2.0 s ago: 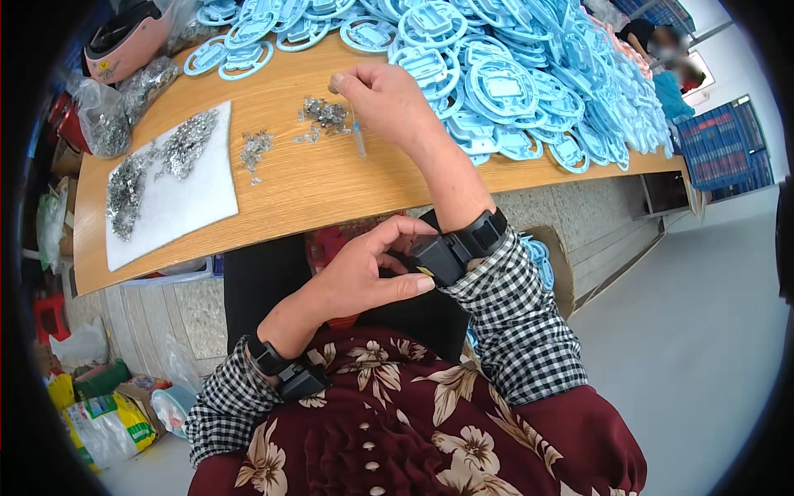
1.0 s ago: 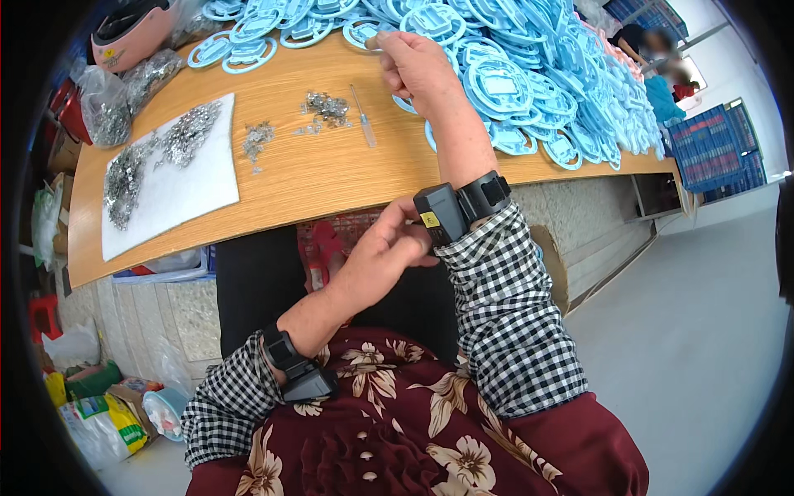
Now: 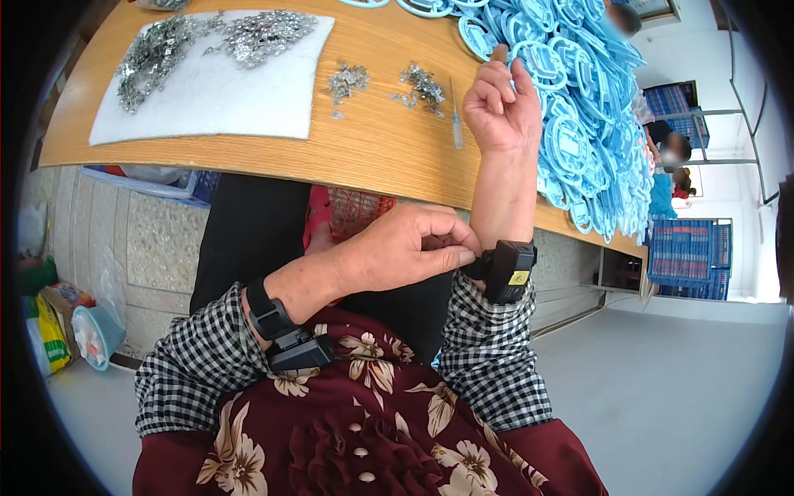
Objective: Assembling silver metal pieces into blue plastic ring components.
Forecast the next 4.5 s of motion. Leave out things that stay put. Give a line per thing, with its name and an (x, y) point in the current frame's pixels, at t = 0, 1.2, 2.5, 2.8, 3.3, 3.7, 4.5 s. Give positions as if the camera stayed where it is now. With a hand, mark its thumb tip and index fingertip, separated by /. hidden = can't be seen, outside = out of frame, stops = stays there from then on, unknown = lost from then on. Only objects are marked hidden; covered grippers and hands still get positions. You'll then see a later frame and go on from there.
left hand: (466, 259)/(469, 253) (450, 249)/(445, 243) (472, 285)/(465, 271) (465, 260)/(467, 267) (342, 8)/(382, 68) outside outside
right hand: (517, 60)/(505, 50) (483, 70)/(467, 63) (391, 82)/(376, 99) (434, 77)/(413, 88) (473, 112)/(450, 126) (448, 143)/(432, 157) (431, 160)/(425, 166)

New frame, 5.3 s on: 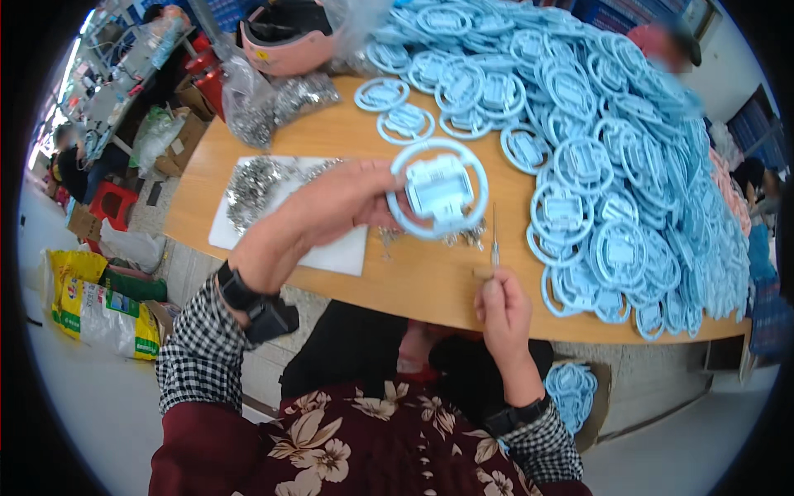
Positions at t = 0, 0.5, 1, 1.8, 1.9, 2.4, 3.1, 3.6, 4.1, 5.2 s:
blue plastic ring component: (438, 188) (458, 306) (446, 298) (409, 321) (412, 327) (398, 305) (384, 327) (292, 296) (282, 295) (337, 334)
pinch of silver metal pieces: hidden hidden hidden hidden hidden hidden hidden (253, 196) (276, 215) (479, 217)
left hand: (404, 175)/(422, 187) (429, 284)/(448, 284) (415, 268)/(434, 264) (394, 285)/(414, 278) (398, 284)/(417, 277) (384, 264)/(398, 270) (370, 286)/(384, 291) (266, 262)/(279, 265) (259, 259)/(272, 259) (328, 294)/(339, 302)
right hand: (485, 285)/(477, 284) (495, 272)/(483, 273) (482, 274)/(475, 281) (439, 292)/(436, 285) (433, 295)/(428, 290) (428, 234)/(434, 227) (365, 225)/(366, 213) (263, 205)/(255, 182) (282, 220)/(274, 208) (482, 216)/(486, 204)

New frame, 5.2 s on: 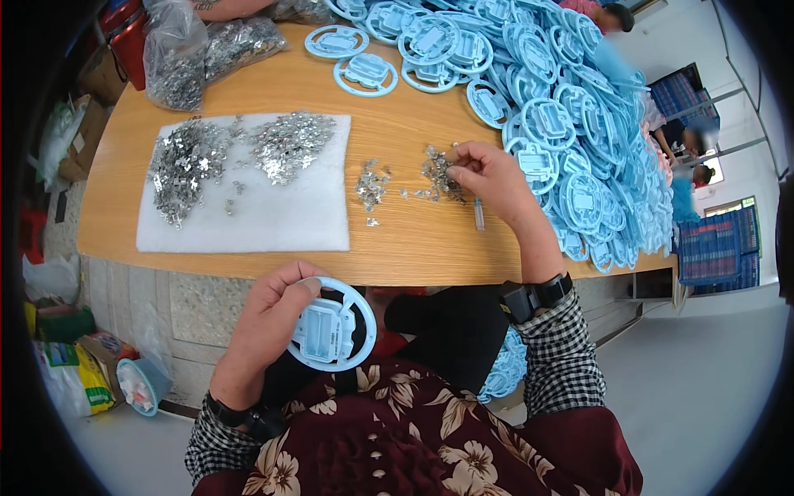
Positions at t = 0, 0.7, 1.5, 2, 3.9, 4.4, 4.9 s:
blue plastic ring component: (330, 325) (365, 321) (371, 326) (397, 306) (410, 265) stops
small silver metal piece: hidden hidden (429, 198) (422, 256) (439, 251) (436, 249) hidden
left hand: (314, 281)/(328, 287) (358, 280)/(373, 288) (366, 286)/(380, 292) (409, 251)/(408, 263) (416, 247)/(403, 216) (415, 245)/(400, 225) (413, 248)/(399, 227)
right hand: (454, 170)/(456, 157) (441, 201)/(442, 189) (444, 206)/(443, 195) (439, 260)/(442, 249) (447, 259)/(452, 247) (445, 259)/(450, 248) (453, 274)/(444, 247)

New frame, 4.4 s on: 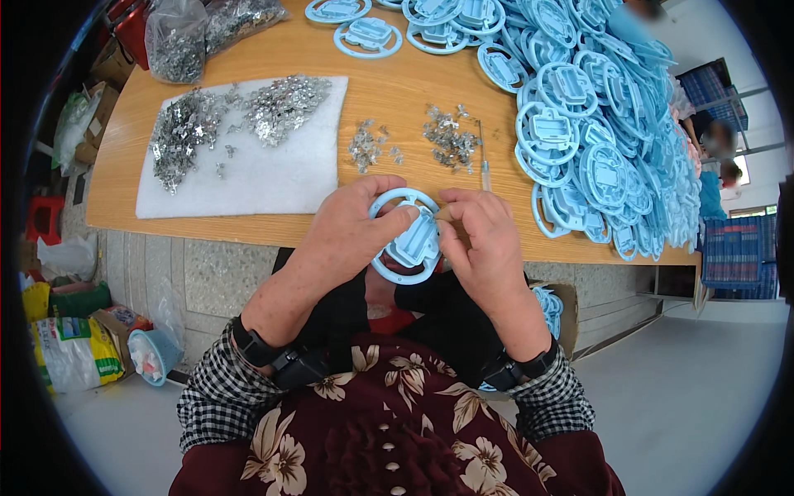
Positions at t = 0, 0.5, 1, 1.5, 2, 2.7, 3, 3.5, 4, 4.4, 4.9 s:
blue plastic ring component: (404, 236) (408, 236) (410, 237) (410, 236) (409, 236) (410, 236) (408, 237) (410, 234) (426, 250) (421, 254) (386, 234)
small screwdriver: (484, 161) (484, 161) (481, 156) (500, 176) (466, 224) (443, 222) (441, 225) (446, 221) (475, 209) (482, 213) (428, 244)
left hand: (411, 212)/(399, 192) (408, 215)/(398, 193) (410, 216)/(401, 193) (409, 217)/(400, 193) (408, 216)/(398, 191) (409, 215)/(400, 193) (409, 217)/(400, 195) (410, 215)/(397, 189) (421, 228)/(421, 197) (414, 229)/(428, 197) (395, 211)/(420, 193)
right hand: (445, 229)/(450, 216) (453, 246)/(442, 214) (490, 177)/(499, 164) (517, 189)/(514, 185) (476, 240)/(471, 221) (458, 245)/(444, 217) (460, 246)/(447, 219) (468, 247)/(451, 221) (473, 225)/(453, 228) (481, 232)/(460, 230) (431, 247)/(422, 212)

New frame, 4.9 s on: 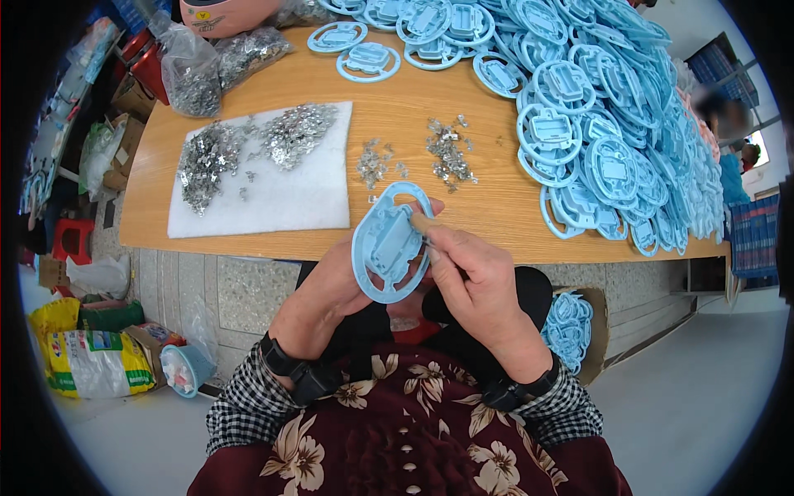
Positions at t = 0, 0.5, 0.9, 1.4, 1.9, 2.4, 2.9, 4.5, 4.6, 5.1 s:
blue plastic ring component: (392, 243) (396, 245) (390, 248) (441, 234) (377, 278) (367, 289) (379, 271) (396, 259) (396, 259) (402, 266)
small screwdriver: (428, 249) (419, 298) (459, 242) (441, 213) (426, 189) (415, 173) (426, 204) (423, 239) (419, 245) (456, 218)
small silver metal piece: hidden hidden hidden hidden hidden (407, 168) (402, 218) (412, 239) (412, 239) hidden
left hand: (398, 220)/(425, 203) (407, 219)/(443, 208) (389, 224)/(439, 214) (417, 219)/(435, 205) (377, 248)/(390, 247) (365, 255)/(383, 254) (389, 221)/(396, 225) (386, 211)/(403, 210) (386, 211)/(403, 210) (383, 222)/(405, 213)
right hand: (435, 253)/(424, 220) (425, 275)/(412, 241) (454, 256)/(464, 238) (443, 284)/(461, 252) (451, 215)/(455, 208) (418, 179)/(425, 167) (413, 216)/(420, 204) (429, 247)/(430, 238) (429, 248)/(430, 239) (445, 227)/(435, 234)

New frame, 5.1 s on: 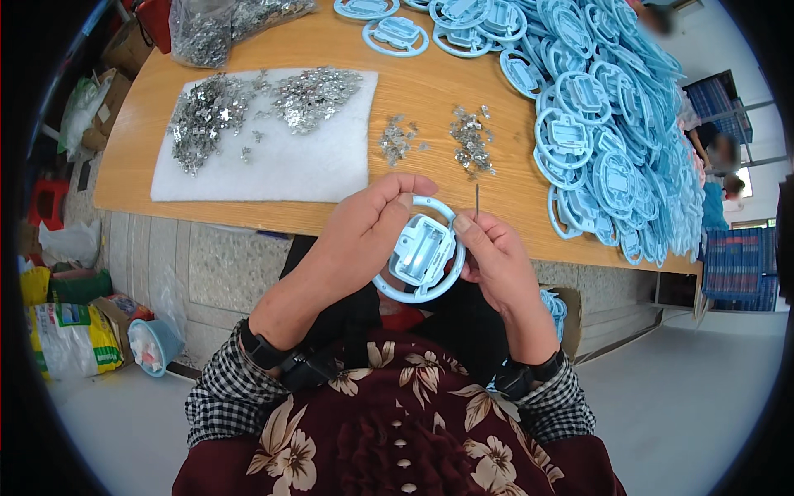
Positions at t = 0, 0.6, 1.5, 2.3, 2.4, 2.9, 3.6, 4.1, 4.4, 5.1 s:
blue plastic ring component: (418, 250) (427, 262) (386, 241) (295, 279) (291, 275) (276, 271) (293, 273) (305, 256) (317, 249) (311, 247)
small screwdriver: (476, 207) (484, 210) (450, 194) (266, 130) (243, 132) (225, 142) (287, 137) (322, 122) (352, 136) (356, 113)
small silver metal piece: hidden hidden hidden hidden hidden hidden hidden (262, 143) (314, 171) (324, 182)
left hand: (406, 203)/(426, 196) (412, 236)/(423, 203) (392, 205)/(417, 218) (268, 253)/(295, 224) (262, 250)/(284, 221) (254, 249)/(275, 216) (276, 250)/(294, 220) (266, 218)/(293, 200) (285, 210)/(309, 194) (278, 201)/(302, 197)
right hand: (466, 215)/(451, 221) (460, 218)/(446, 236) (408, 223)/(420, 206) (267, 144)/(270, 132) (249, 143)/(250, 133) (238, 148)/(246, 142) (294, 150)/(300, 142) (293, 140)/(303, 135) (340, 171)/(353, 171) (360, 124)/(364, 110)

